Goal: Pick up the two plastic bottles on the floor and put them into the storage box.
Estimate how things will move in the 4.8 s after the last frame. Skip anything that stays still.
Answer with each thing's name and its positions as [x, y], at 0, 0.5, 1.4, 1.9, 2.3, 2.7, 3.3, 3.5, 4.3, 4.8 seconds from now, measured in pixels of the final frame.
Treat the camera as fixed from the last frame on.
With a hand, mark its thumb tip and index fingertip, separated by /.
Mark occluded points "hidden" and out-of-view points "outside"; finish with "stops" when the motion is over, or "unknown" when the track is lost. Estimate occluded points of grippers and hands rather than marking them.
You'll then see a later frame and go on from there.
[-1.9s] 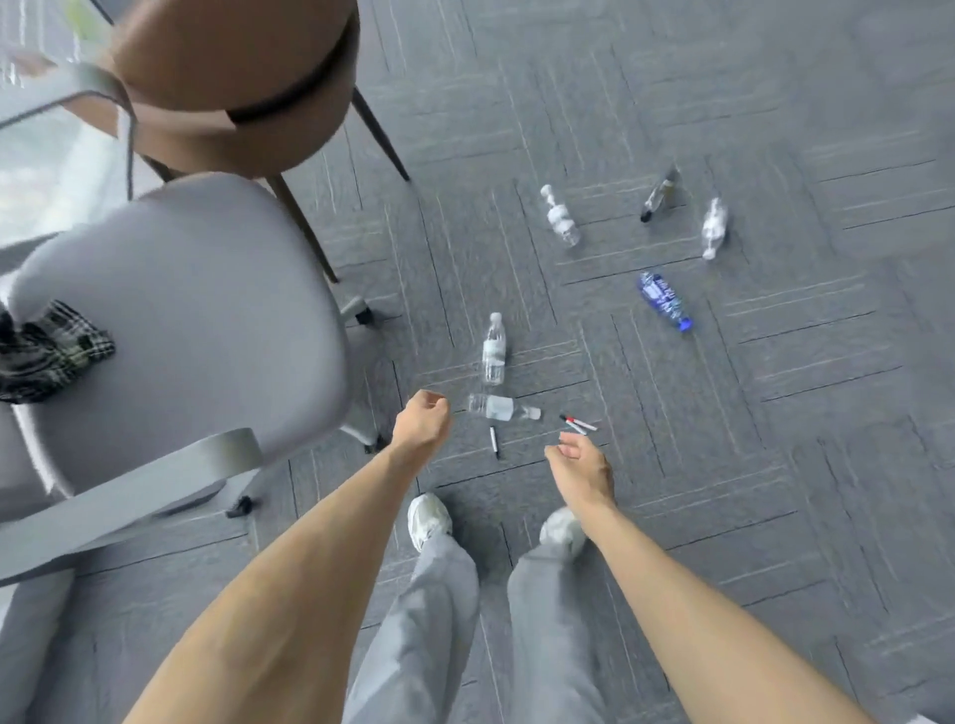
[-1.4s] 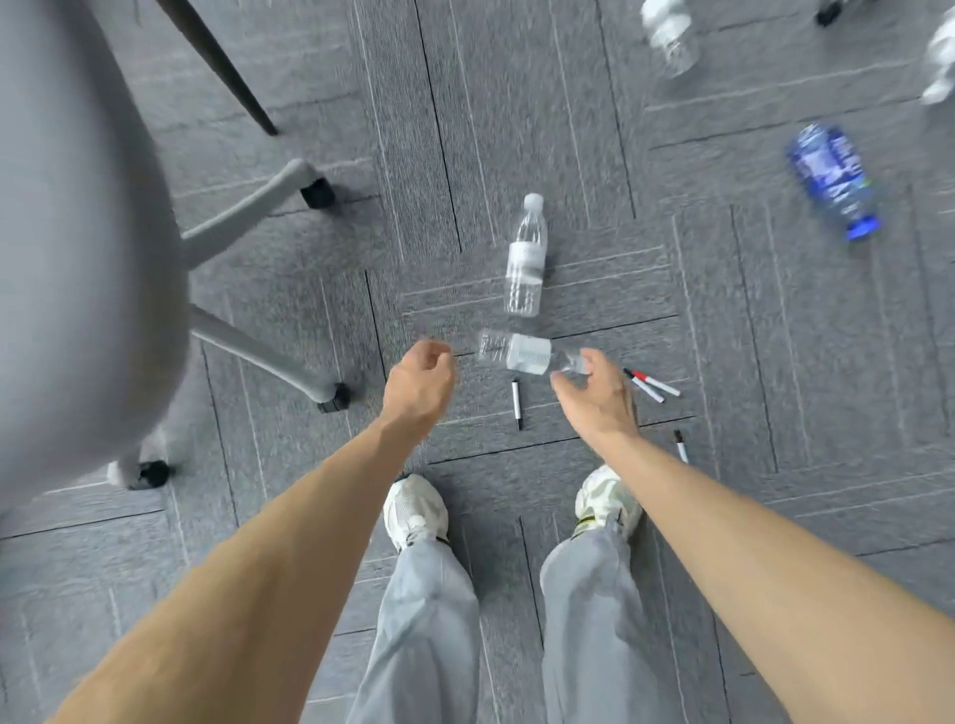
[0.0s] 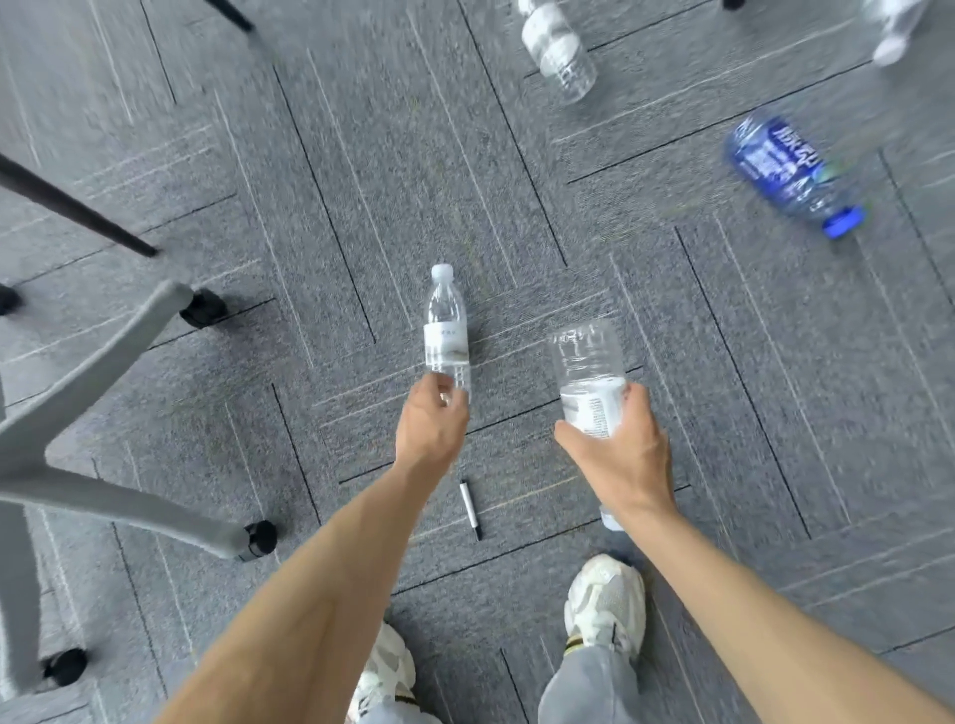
clear ribbed bottle with white label: [595, 411] [611, 425] hidden hidden hidden hidden outside outside outside outside
clear water bottle with white cap and label: [446, 337] [453, 357] hidden hidden hidden hidden outside outside outside outside
left hand: [459, 385]/[453, 380] [489, 368]/[431, 347] unknown
right hand: [558, 430]/[601, 405] [579, 441]/[615, 413] unknown

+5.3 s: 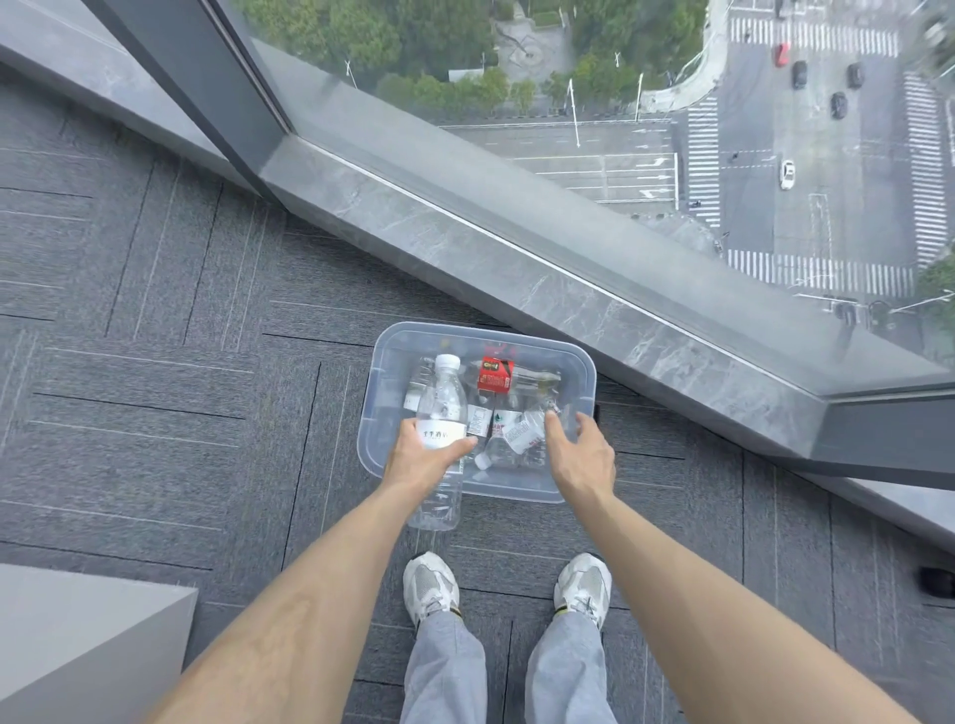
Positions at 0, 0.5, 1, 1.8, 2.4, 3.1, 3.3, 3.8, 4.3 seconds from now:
clear water bottle with white cap and label: [440, 442] [481, 422] [481, 422] [481, 422] hidden hidden hidden hidden hidden
left hand: [474, 440]/[428, 427] [487, 428]/[464, 390] [466, 410]/[444, 394] unknown
right hand: [555, 411]/[581, 410] [564, 430]/[575, 418] [638, 405]/[643, 383] unknown

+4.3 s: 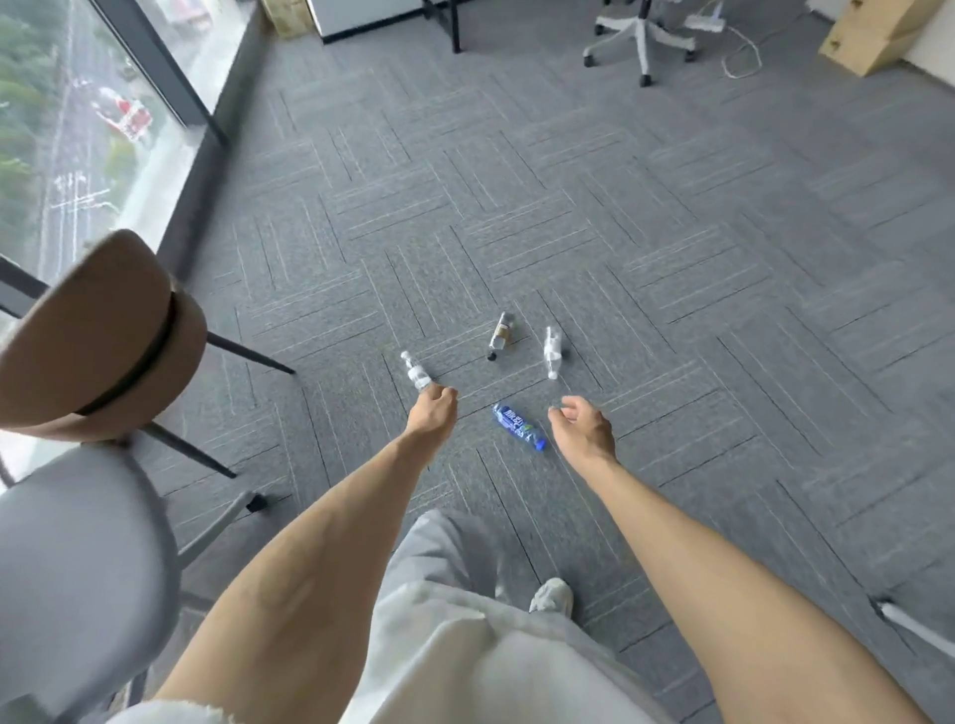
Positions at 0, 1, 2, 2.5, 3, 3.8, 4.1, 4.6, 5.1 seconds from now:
clear ribbed bottle with white label: [552, 351] [552, 351] [557, 338] [564, 330] [564, 342] [538, 257] [514, 218] [452, 213] [333, 403]
clear bottle with black cap and gold label: [500, 336] [500, 336] [500, 336] [503, 331] [499, 340] [490, 279] [449, 245] [368, 299] [276, 573]
left hand: [450, 390]/[459, 401] [498, 323]/[500, 332] [515, 341]/[516, 343] [519, 323]/[506, 319] [516, 337]/[496, 328] [502, 249]/[480, 254] [463, 210]/[437, 214] [396, 256]/[357, 272] [296, 509]/[254, 576]
right hand: [554, 407]/[561, 401] [543, 332]/[550, 335] [542, 333]/[561, 337] [552, 328]/[563, 325] [551, 340]/[563, 337] [521, 248]/[537, 245] [492, 201]/[514, 203] [434, 200]/[446, 195] [322, 415]/[316, 388]

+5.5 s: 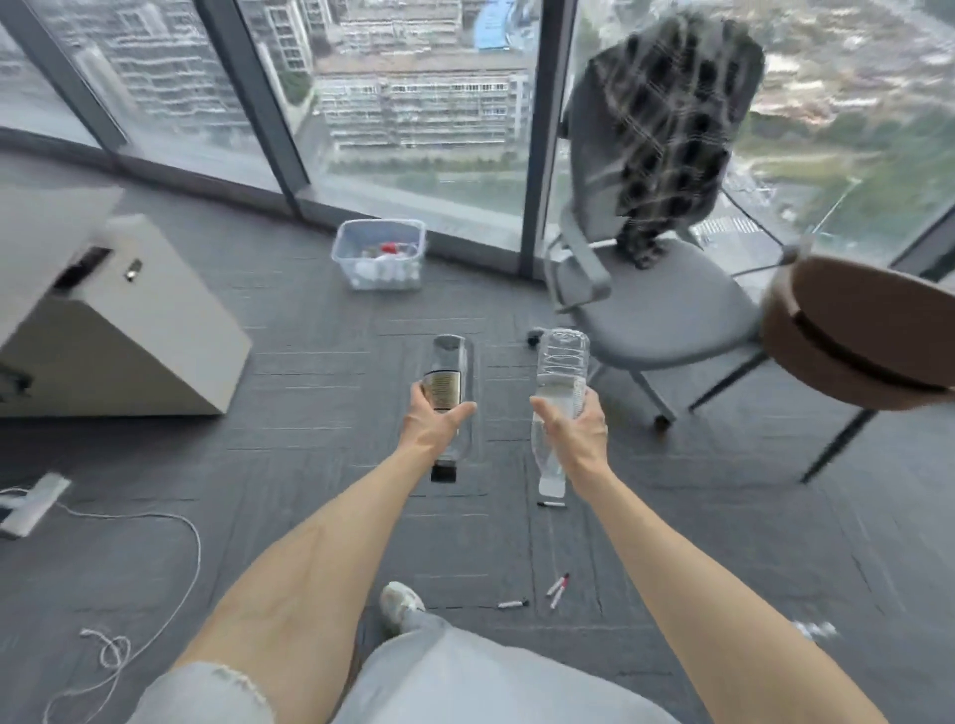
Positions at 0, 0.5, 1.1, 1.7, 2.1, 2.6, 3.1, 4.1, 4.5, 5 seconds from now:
clear ribbed bottle with white label: [558, 406] [428, 302] [345, 227] [358, 196] [369, 214] [390, 232] [390, 232] [390, 232] hidden hidden
clear bottle with black cap and gold label: [446, 399] [330, 304] [273, 209] [295, 176] [309, 198] [321, 222] [343, 227] [368, 243] stops
left hand: [476, 404]/[433, 386] [328, 281]/[300, 284] [271, 169]/[251, 178] [282, 129]/[270, 140] [303, 153]/[291, 161] [320, 179]/[308, 185] [342, 183]/[332, 187] [341, 157]/[346, 163] [337, 86]/[346, 104] [370, 108]/[371, 117]
right hand: [531, 398]/[557, 386] [361, 273]/[395, 270] [296, 175]/[320, 178] [308, 139]/[335, 145] [337, 163]/[358, 177] [364, 197]/[374, 205] [364, 187]/[366, 191] [372, 149]/[377, 156] [368, 95]/[375, 104] [377, 117]/[384, 127]

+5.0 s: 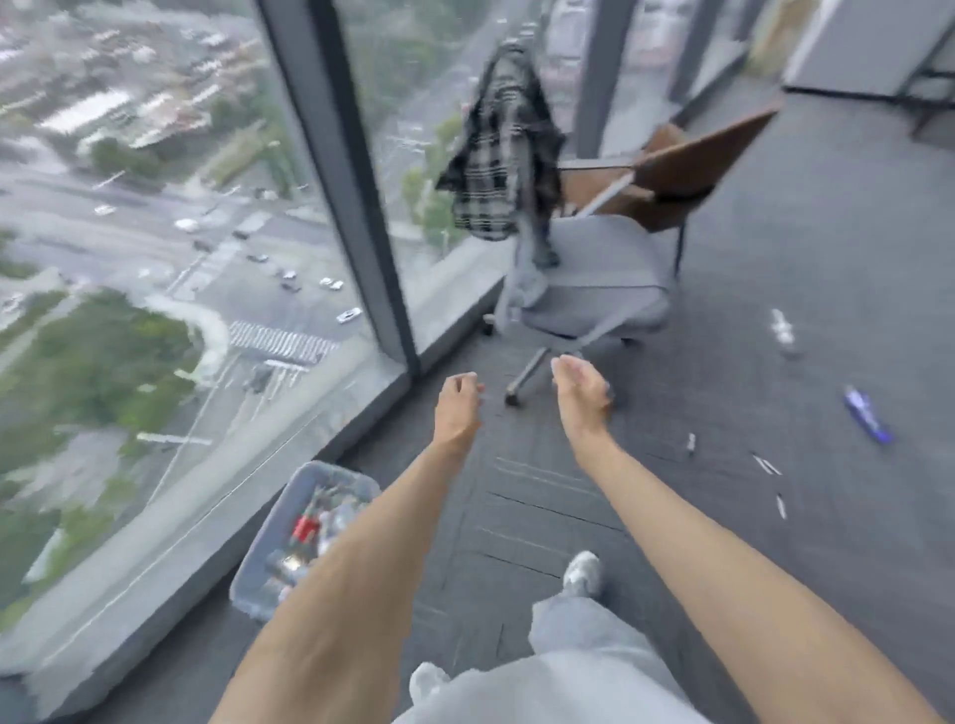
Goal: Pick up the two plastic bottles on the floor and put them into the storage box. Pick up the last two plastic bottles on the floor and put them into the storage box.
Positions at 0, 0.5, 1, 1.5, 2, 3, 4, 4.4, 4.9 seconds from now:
blue-label bottle with blue cap: [867, 415] [867, 415] [867, 415] [867, 415] [867, 415] [867, 415] [894, 366] [869, 347] [895, 357]
clear water bottle with white cap and label: [783, 331] [783, 331] [783, 331] [783, 331] [783, 331] [783, 331] [783, 331] [783, 328] [807, 334]
left hand: [473, 376]/[481, 385] outside outside outside outside [878, 329]/[872, 335] [842, 336]/[834, 343] [806, 326]/[781, 317] [830, 332]/[812, 330]
right hand: [553, 362]/[551, 364] outside outside outside outside [918, 366]/[923, 373] [889, 354]/[893, 365] [868, 335]/[870, 345] [894, 343]/[895, 354]

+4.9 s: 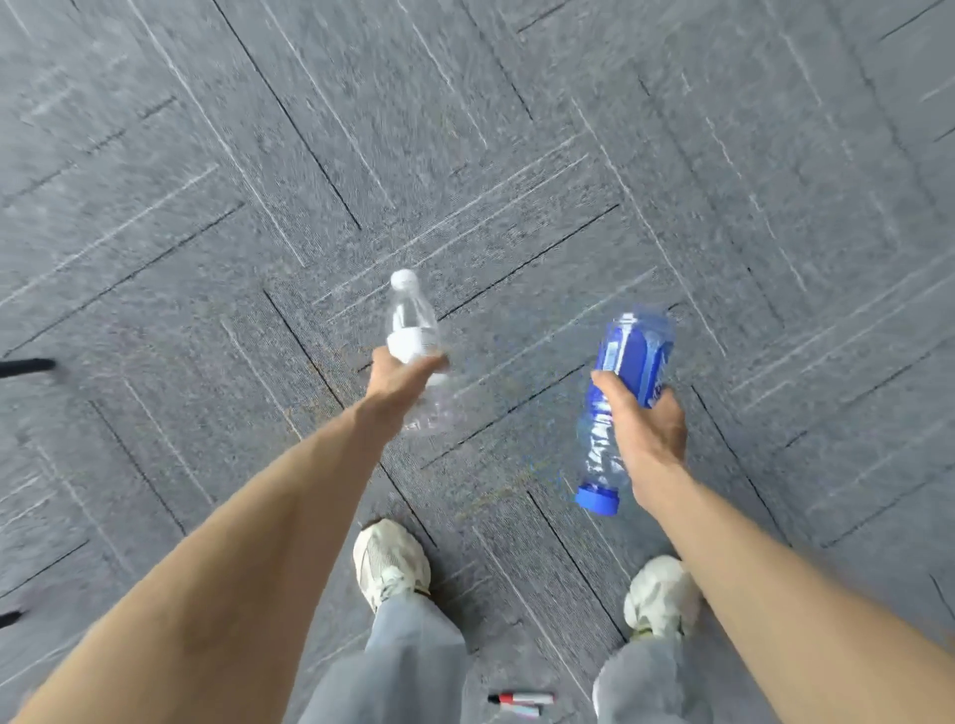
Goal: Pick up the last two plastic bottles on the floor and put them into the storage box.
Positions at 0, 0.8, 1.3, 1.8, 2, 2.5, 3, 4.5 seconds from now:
blue-label bottle with blue cap: [622, 405] hidden hidden hidden hidden hidden hidden outside
clear water bottle with white cap and label: [416, 351] hidden hidden hidden hidden hidden hidden outside

